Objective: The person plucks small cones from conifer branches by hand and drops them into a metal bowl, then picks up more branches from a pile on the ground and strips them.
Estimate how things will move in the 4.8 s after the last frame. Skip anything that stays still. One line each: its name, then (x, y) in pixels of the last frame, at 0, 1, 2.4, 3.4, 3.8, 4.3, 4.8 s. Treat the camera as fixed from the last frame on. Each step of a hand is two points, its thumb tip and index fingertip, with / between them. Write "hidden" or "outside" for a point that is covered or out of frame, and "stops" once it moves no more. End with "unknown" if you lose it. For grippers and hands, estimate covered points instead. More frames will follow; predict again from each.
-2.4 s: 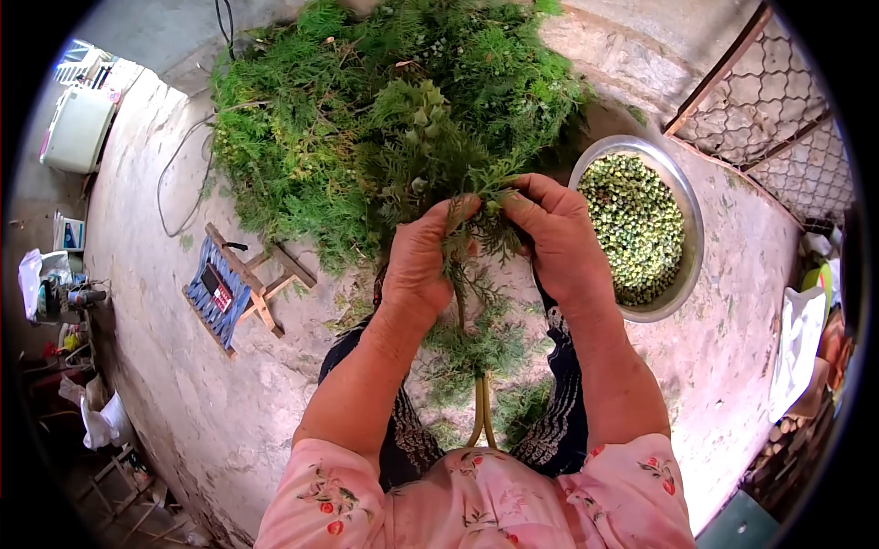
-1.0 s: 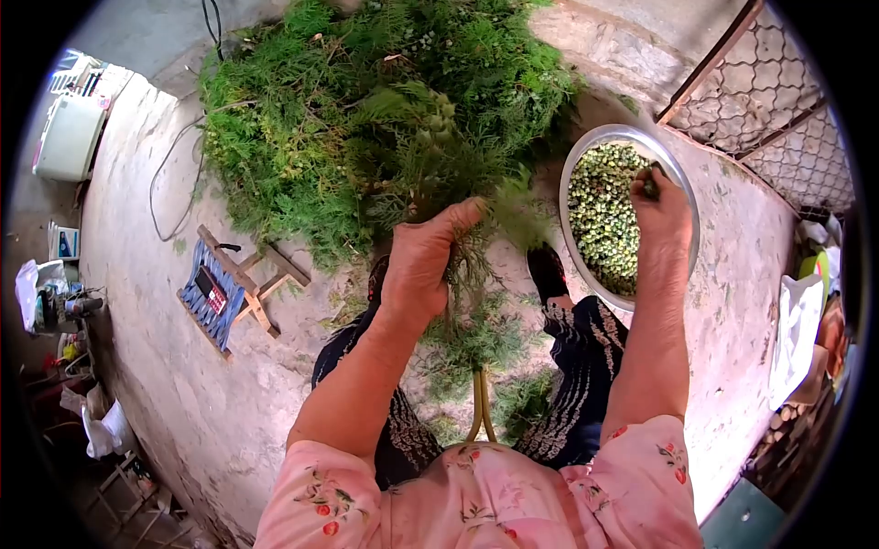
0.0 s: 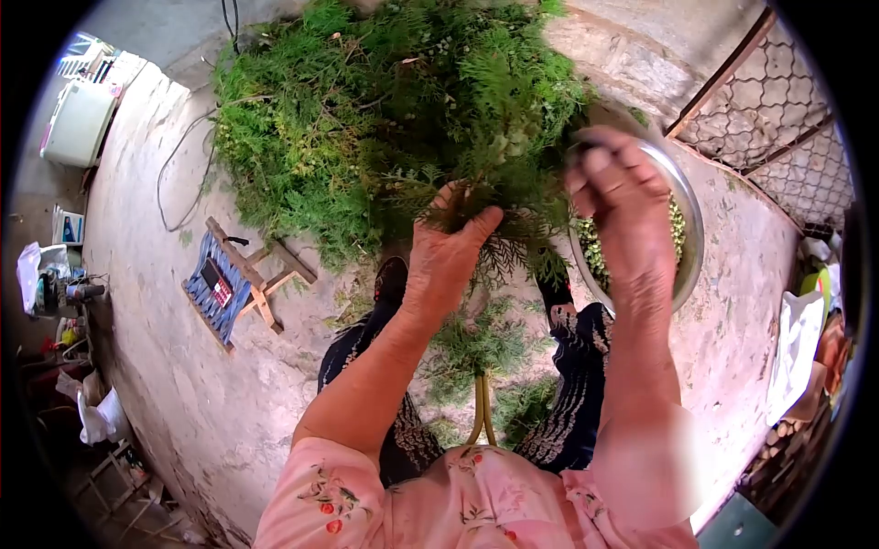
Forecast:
conifer branch with cones: (483, 167) (459, 206) (539, 243) (533, 268) (531, 275) (519, 264) (504, 276)
left hand: (496, 211)/(484, 190) (470, 198)/(477, 200) (249, 342)/(260, 337) (250, 366)/(252, 363) (266, 284)/(279, 272) (441, 430)/(439, 417) (453, 424)/(437, 413)
right hand: (592, 152)/(584, 133) (489, 216)/(492, 186) (597, 168)/(594, 190) (606, 197)/(598, 208) (585, 194)/(576, 203) (554, 196)/(542, 206) (528, 213)/(519, 221)

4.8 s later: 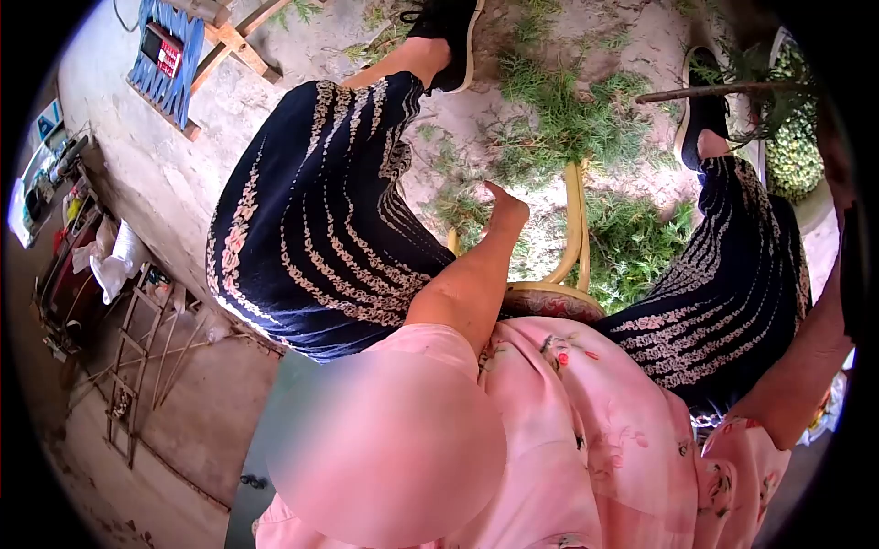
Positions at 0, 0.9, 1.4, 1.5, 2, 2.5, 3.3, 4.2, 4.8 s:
conifer branch with cones: (772, 93) (761, 93) (770, 99) (770, 100) (792, 102) (803, 103) hidden hidden hidden
left hand: (510, 211)/(491, 191) (518, 212)/(488, 182) (487, 226)/(500, 199) (484, 226)/(498, 206) (510, 208)/(486, 181) (529, 86)/(529, 86) unknown

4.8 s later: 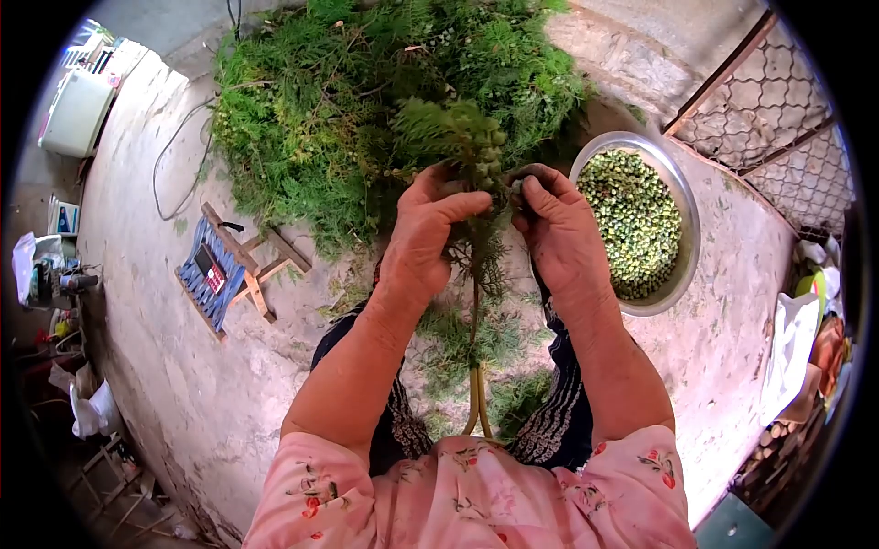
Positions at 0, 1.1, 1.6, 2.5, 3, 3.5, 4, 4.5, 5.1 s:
conifer branch with cones: (467, 172) (471, 169) (472, 172) (474, 188) (469, 194) (463, 184) (468, 177) stops
left hand: (479, 192)/(467, 167) (478, 201)/(465, 154) (480, 206)/(472, 164) (466, 204)/(465, 161) (460, 218)/(464, 154) (457, 200)/(456, 173) (484, 201)/(487, 192) (483, 205)/(489, 196) (481, 204)/(477, 191)
right hand: (531, 179)/(526, 168) (505, 200)/(501, 193) (500, 202)/(498, 190) (511, 199)/(505, 192) (488, 224)/(481, 204) (509, 188)/(503, 181) (502, 188)/(495, 185) (497, 198)/(491, 203) (510, 182)/(499, 189)

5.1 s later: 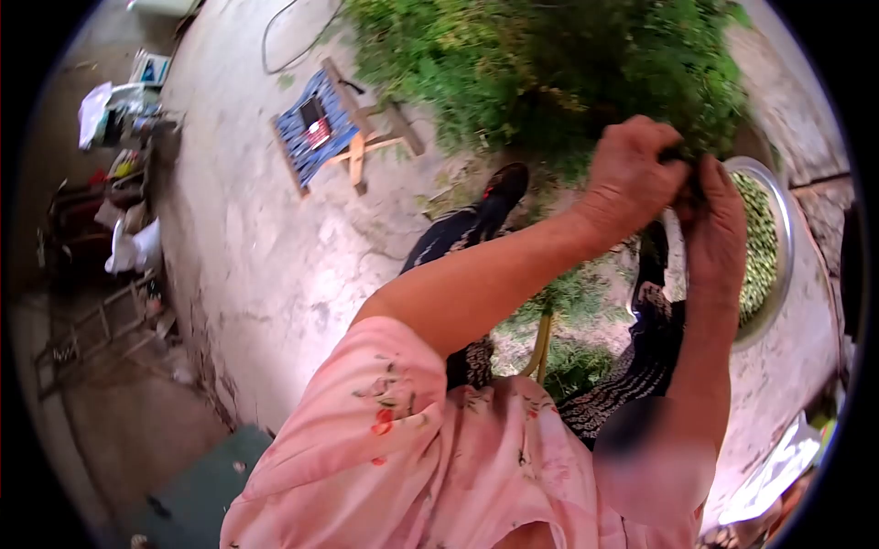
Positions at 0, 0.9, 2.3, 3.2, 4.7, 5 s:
conifer branch with cones: (676, 130) (638, 110) (681, 155) (721, 184) (705, 196) (695, 201)
left hand: (677, 161)/(674, 147) (660, 163)/(655, 157) (713, 212)/(707, 203) (768, 201)/(764, 186) (761, 218)/(758, 200) (756, 224)/(754, 201)
right hand: (710, 156)/(696, 157) (768, 204)/(760, 190) (736, 197)/(726, 177) (805, 228)/(795, 204) (811, 217)/(801, 202) (804, 215)/(795, 201)

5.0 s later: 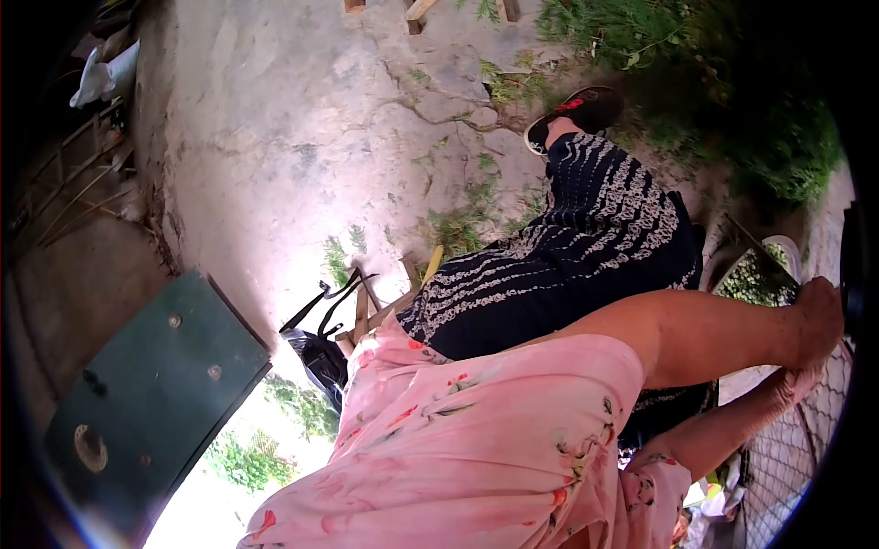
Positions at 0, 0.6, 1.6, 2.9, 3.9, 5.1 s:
conifer branch with cones: (786, 279) (812, 272) (843, 306) (837, 318) (829, 256) hidden
left hand: (811, 342)/(817, 325) (822, 325)/(821, 310) (845, 316)/(845, 303) (838, 323)/(840, 319) (830, 278)/(827, 262) (834, 296)/(842, 273)
right hand: (818, 345)/(818, 328) (816, 321)/(815, 303) unknown

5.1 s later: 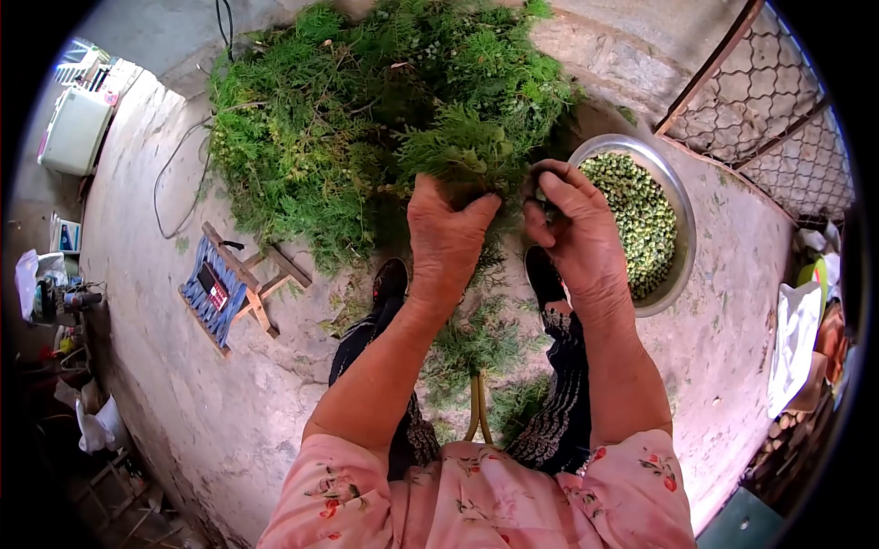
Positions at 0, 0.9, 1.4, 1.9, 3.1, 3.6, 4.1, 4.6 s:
conifer branch with cones: (464, 165) (467, 178) (448, 191) (453, 193) (716, 518) hidden hidden hidden
handful of small green cones: (547, 209) hidden hidden hidden hidden (648, 446) (618, 451) hidden
small leafy conifer branch: hidden hidden hidden hidden hidden (533, 271) (588, 432) (556, 448)
left hand: (494, 195)/(475, 175) (489, 194)/(478, 174) (491, 196)/(481, 186) (514, 206)/(497, 193) (745, 400)/(738, 406) (487, 251)/(498, 238) (576, 446)/(582, 437) (547, 460)/(546, 448)
right hand: (549, 179)/(541, 169) (529, 190)/(524, 187) (534, 180)/(526, 184) (528, 188)/(523, 183) (394, 341)/(395, 331) (664, 431)/(657, 424) (629, 448)/(627, 442) (742, 370)/(726, 347)

